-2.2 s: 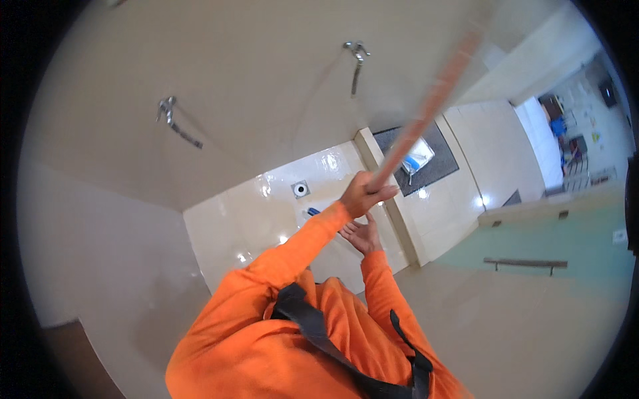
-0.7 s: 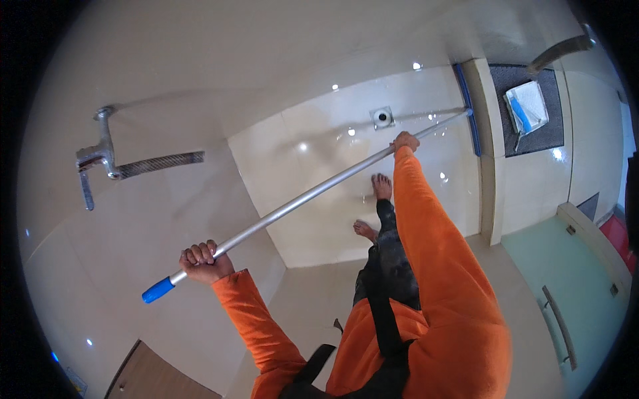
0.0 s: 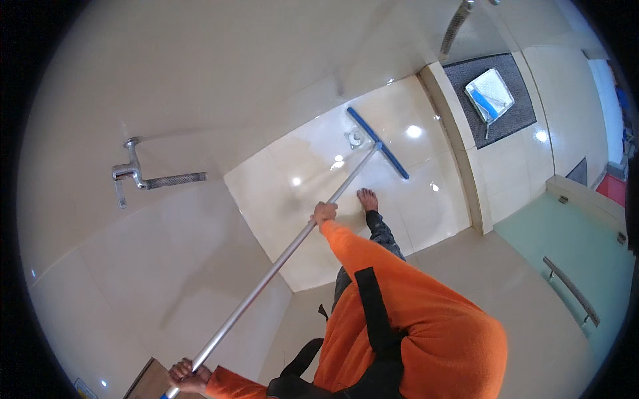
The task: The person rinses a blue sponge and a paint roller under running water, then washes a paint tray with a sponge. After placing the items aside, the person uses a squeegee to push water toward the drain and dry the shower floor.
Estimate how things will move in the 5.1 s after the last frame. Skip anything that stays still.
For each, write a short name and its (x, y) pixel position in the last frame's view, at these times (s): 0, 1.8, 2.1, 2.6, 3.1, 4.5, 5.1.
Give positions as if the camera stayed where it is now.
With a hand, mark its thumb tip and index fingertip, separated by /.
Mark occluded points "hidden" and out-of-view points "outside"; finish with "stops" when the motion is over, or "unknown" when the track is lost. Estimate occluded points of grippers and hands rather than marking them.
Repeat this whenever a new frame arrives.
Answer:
long-handled blue floor squeegee: (303, 236) (231, 274) (227, 229) (293, 184) (322, 187) (448, 357) (475, 281)
right hand: (316, 200)/(320, 205) (252, 229)/(250, 231) (242, 200)/(240, 201) (296, 171)/(296, 170) (324, 163)/(323, 165) unknown

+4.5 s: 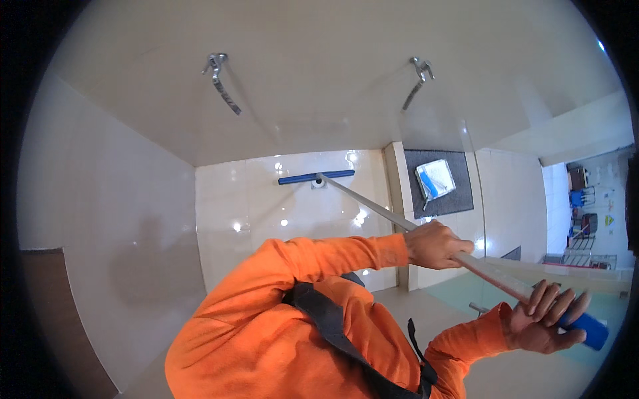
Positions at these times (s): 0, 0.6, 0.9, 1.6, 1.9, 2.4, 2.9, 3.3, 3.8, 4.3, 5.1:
long-handled blue floor squeegee: (394, 218) (404, 235) (380, 249) (377, 269) (363, 253) (378, 272) (332, 245) (374, 234) (378, 280) (378, 267) (397, 303)
left hand: (459, 265)/(458, 253) (384, 221)/(382, 220) (368, 233)/(363, 233) (366, 261)/(366, 257) (350, 236)/(351, 234) (367, 260)/(366, 258) (309, 239)/(307, 239) (355, 240)/(352, 236) (362, 279)/(357, 275) (357, 261)/(354, 257) (380, 299)/(380, 294)
right hand: (574, 340)/(571, 303) (502, 348)/(489, 345) (444, 356)/(437, 361) (446, 398)/outside (420, 367)/(415, 371) (460, 393)/(452, 397) (463, 292)/(455, 294) (505, 284)/(497, 293) (480, 368)/(473, 370) (467, 368)/(458, 372) outside

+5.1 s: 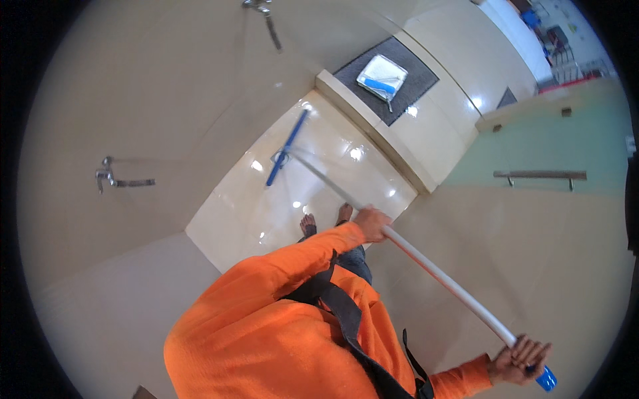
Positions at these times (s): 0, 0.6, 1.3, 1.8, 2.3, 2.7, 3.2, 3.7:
long-handled blue floor squeegee: (397, 238) (437, 225) (454, 180) (443, 174) (344, 200) (311, 176) (342, 71) (283, 129)
left hand: (388, 234)/(385, 229) (427, 227)/(423, 223) (441, 188)/(438, 186) (421, 183)/(418, 183) (328, 209)/(327, 210) (313, 185)/(309, 188) (351, 82)/(348, 85) (285, 156)/(281, 156)
right hand: (545, 355)/(535, 359) (588, 275)/(579, 288) (595, 187)/(590, 202) (595, 193)/(589, 200) (482, 95)/(482, 109) (385, 34)/(397, 49) outside outside/(383, 9)

